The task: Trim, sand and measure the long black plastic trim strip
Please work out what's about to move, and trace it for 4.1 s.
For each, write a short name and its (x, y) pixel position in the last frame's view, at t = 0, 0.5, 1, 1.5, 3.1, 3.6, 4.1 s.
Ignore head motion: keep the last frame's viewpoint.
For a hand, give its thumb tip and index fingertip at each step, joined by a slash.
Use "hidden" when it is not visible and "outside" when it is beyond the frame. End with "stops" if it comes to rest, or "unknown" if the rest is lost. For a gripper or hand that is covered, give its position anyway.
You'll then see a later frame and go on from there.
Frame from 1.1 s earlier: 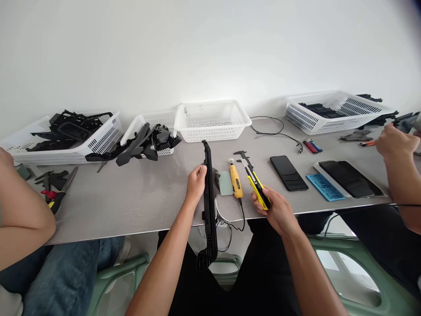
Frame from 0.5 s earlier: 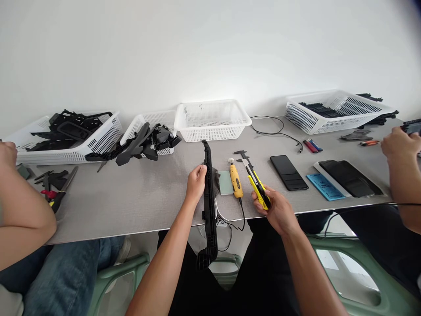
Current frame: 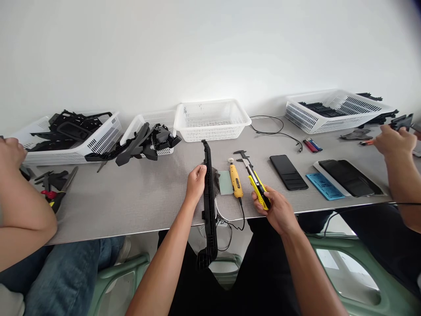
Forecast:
long black plastic trim strip: (209, 209) (209, 208) (209, 209) (209, 207) (209, 206) (209, 207) (211, 187)
yellow and black utility knife: (258, 190) (252, 185) (252, 184) (251, 182) (245, 189) stops
white and green sanding block: (225, 183) (225, 183) (225, 183) (225, 183) (225, 183) (222, 186) (234, 140)
left hand: (207, 164)/(204, 177) (207, 164)/(202, 177) (207, 164)/(202, 177) (205, 163)/(202, 176) (209, 164)/(205, 162) (207, 165)/(203, 160) (211, 158)/(206, 145)
right hand: (261, 192)/(257, 192) (252, 188)/(249, 178) (255, 185)/(250, 184) (248, 187)/(249, 179) unknown

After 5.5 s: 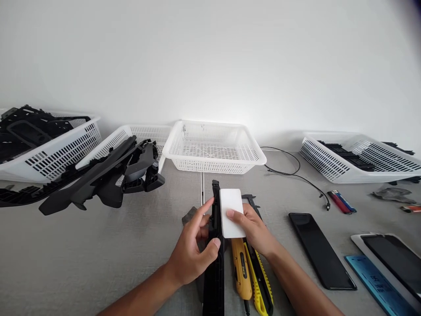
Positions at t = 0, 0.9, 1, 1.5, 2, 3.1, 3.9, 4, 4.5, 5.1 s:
long black plastic trim strip: (214, 276) (215, 276) (215, 276) (215, 277) (212, 277) (209, 277) (201, 281) (200, 282) (214, 275) (214, 277)
white and green sanding block: (232, 212) (233, 213) (234, 213) (237, 208) (236, 214) (232, 211) (242, 210) (243, 211) (236, 209) (235, 206)
left hand: (220, 238)/(215, 198) (221, 241)/(216, 198) (220, 242)/(217, 199) (222, 240)/(218, 199) (218, 235)/(213, 199) (218, 228)/(210, 197) (217, 234)/(219, 202) (218, 236)/(220, 203) (219, 228)/(211, 196) (222, 234)/(211, 195)
right hand: (225, 211)/(227, 228) (225, 212)/(228, 229) (226, 211)/(229, 229) (230, 209)/(229, 203) (227, 206)/(224, 190) (224, 207)/(226, 194) (236, 207)/(233, 201) (237, 207)/(236, 203) (230, 205)/(230, 201) (231, 202)/(231, 198)

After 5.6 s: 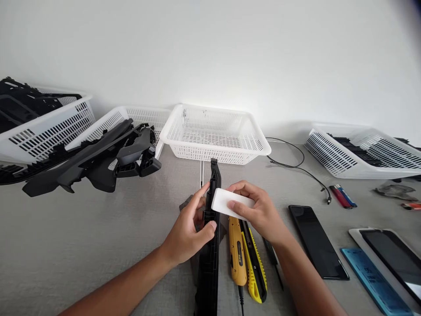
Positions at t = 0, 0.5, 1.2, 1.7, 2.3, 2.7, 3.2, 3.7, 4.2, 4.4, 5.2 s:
white and green sanding block: (232, 204) (232, 204) (235, 201) (235, 201) (230, 204) (231, 205) (237, 197) (243, 189) (242, 191) (242, 194) (235, 207)
left hand: (216, 219)/(208, 182) (216, 221)/(209, 184) (216, 219)/(210, 183) (214, 216)/(207, 184) (212, 216)/(204, 182) (210, 220)/(204, 182) (215, 229)/(207, 183) (217, 232)/(210, 186) (217, 235)/(212, 187) (217, 232)/(211, 187) (214, 225)/(207, 183)
right hand: (226, 200)/(226, 197) (226, 201)/(225, 196) (227, 200)/(227, 195) (226, 199)/(227, 194) (226, 200)/(225, 195) (225, 199)/(224, 195) (230, 193)/(229, 190) (239, 184)/(237, 181) (237, 188)/(237, 185) (236, 190)/(236, 186) (228, 204)/(228, 200)

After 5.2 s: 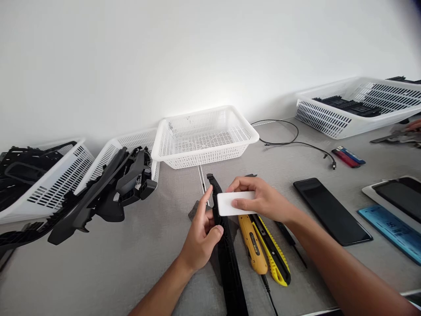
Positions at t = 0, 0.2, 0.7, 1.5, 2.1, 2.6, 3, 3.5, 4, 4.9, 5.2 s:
white and green sanding block: (237, 203) (236, 202) (237, 205) (234, 188) (239, 199) (240, 197) (240, 196) (261, 176) (239, 200) stops
left hand: (223, 225)/(207, 187) (222, 224)/(207, 186) (225, 224)/(208, 187) (226, 225)/(209, 187) (229, 229)/(215, 188) (232, 234)/(218, 191) stops
right hand: (228, 202)/(229, 198) (229, 201)/(229, 197) (227, 210)/(229, 203) (232, 195)/(239, 191) (228, 194)/(231, 199) (229, 187)/(233, 184) (230, 187)/(233, 184) (251, 167)/(248, 169) (226, 197)/(236, 200) (229, 191)/(240, 196) (228, 192)/(239, 196)

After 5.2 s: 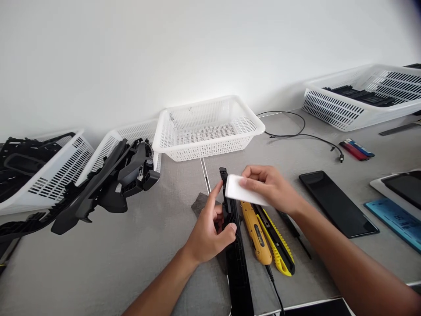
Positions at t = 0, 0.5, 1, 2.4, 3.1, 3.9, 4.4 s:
long black plastic trim strip: (236, 257) (236, 257) (234, 255) (235, 256) (231, 255) (232, 252) (229, 251)
white and green sanding block: (246, 190) (250, 177) (240, 204) (238, 189) (246, 198) (249, 190) (247, 179)
left hand: (238, 225)/(221, 183) (238, 224)/(221, 183) (237, 221)/(220, 180) (236, 221)/(220, 181) (235, 218)/(219, 179) (235, 213)/(212, 177) (233, 211)/(211, 178)
right hand: (234, 183)/(243, 188) (240, 168)/(249, 178) (227, 194)/(239, 198) (233, 175)/(241, 184) (232, 186)/(245, 191) (235, 181)/(250, 187) (233, 176)/(243, 184)

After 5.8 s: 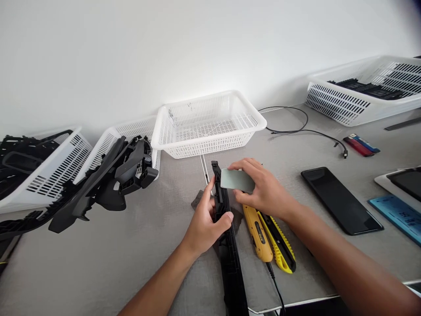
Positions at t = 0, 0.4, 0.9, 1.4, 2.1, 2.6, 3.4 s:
white and green sanding block: (237, 180) (234, 189) (234, 195) (233, 196) (236, 181) (239, 177) (238, 186)
right hand: (238, 190)/(228, 175) (232, 197)/(225, 180) (235, 204)/(221, 189) (234, 205)/(218, 189) (231, 189)/(224, 171) (235, 185)/(227, 168) (235, 194)/(226, 179)

